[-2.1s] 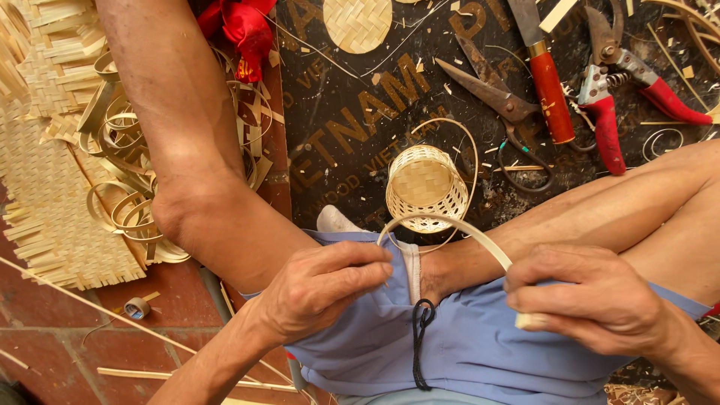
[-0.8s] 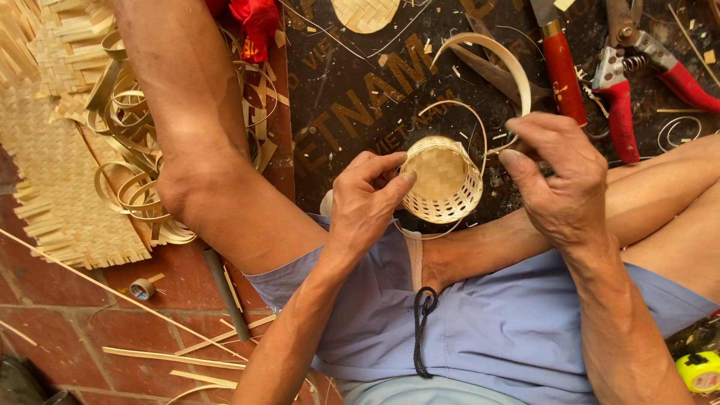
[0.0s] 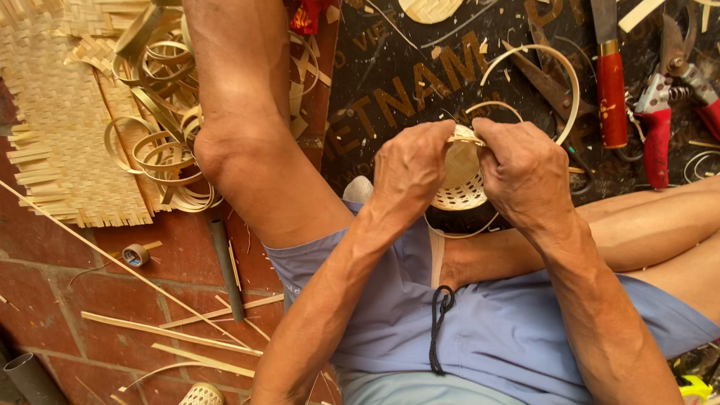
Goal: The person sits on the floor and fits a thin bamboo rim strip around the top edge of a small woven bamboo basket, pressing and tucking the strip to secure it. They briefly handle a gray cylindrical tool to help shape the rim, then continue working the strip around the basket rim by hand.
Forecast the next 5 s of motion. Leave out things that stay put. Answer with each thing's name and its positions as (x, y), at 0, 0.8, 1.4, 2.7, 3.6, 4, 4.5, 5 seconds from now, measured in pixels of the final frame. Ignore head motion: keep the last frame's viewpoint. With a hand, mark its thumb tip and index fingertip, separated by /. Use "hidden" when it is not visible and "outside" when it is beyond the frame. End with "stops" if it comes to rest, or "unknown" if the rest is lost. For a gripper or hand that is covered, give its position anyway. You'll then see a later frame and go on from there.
small woven bamboo basket: (459, 171) (462, 175) (463, 171) (436, 161) (473, 159) stops
flat curved bamboo rim strip: (570, 72) (574, 72) (570, 65) (578, 77) (534, 229) (474, 141) (470, 133) (467, 135)
left hand: (445, 137)/(453, 122) (449, 140)/(461, 118) (459, 142)/(450, 131) (406, 157)/(405, 140) (454, 309)/(464, 282) (453, 224)/(464, 203) (456, 212)/(464, 189) (454, 213)/(464, 191)
right hand: (484, 145)/(476, 124) (471, 141)/(483, 143) (492, 174)/(498, 161) (552, 177)/(556, 160) (683, 233)/(649, 228) (518, 234)/(501, 208) (506, 224)/(491, 199) (506, 220)/(489, 196)

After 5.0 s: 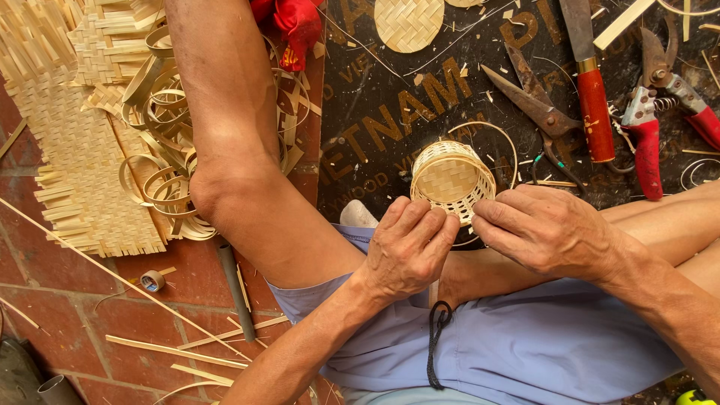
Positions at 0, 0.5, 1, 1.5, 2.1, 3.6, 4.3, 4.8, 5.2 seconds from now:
small woven bamboo basket: (451, 183) (445, 185) (442, 179) (439, 182) (402, 296) (416, 305) (424, 305) stops
flat curved bamboo rim strip: (453, 156) (449, 158) (451, 160) (450, 162) (422, 257) (431, 275) (435, 277) stops
left hand: (445, 233)/(453, 212) (438, 239)/(445, 216) (438, 239)/(435, 234) (432, 243)/(438, 227) (387, 353)/(400, 328) (415, 348)/(424, 333) (422, 348)/(434, 329) (422, 356)/(422, 339) (415, 349)/(416, 334)
right hand: (499, 238)/(479, 215) (490, 241)/(471, 215) (477, 233)/(462, 213) (492, 234)/(470, 218) (465, 348)/(456, 326) (453, 354)/(438, 323) (453, 349)/(462, 335) (455, 359)/(442, 330) (463, 366)/(462, 351)

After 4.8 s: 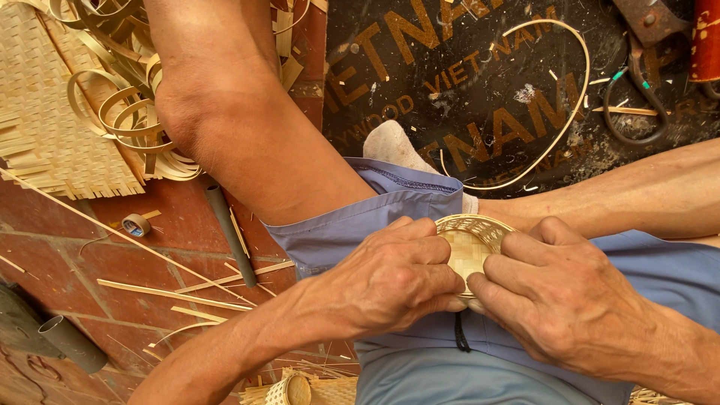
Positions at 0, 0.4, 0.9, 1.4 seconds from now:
small woven bamboo basket: (472, 256) (472, 256) (483, 262) (487, 255)
flat curved bamboo rim strip: (475, 216) (474, 217) (502, 212) (494, 207)
left hand: (455, 313)/(456, 294) (446, 305)/(449, 289) (459, 284)/(479, 260) (450, 311)/(454, 289)
right hand: (492, 314)/(478, 283) (498, 321)/(499, 305) (526, 310)/(517, 292) (588, 255)/(574, 226)

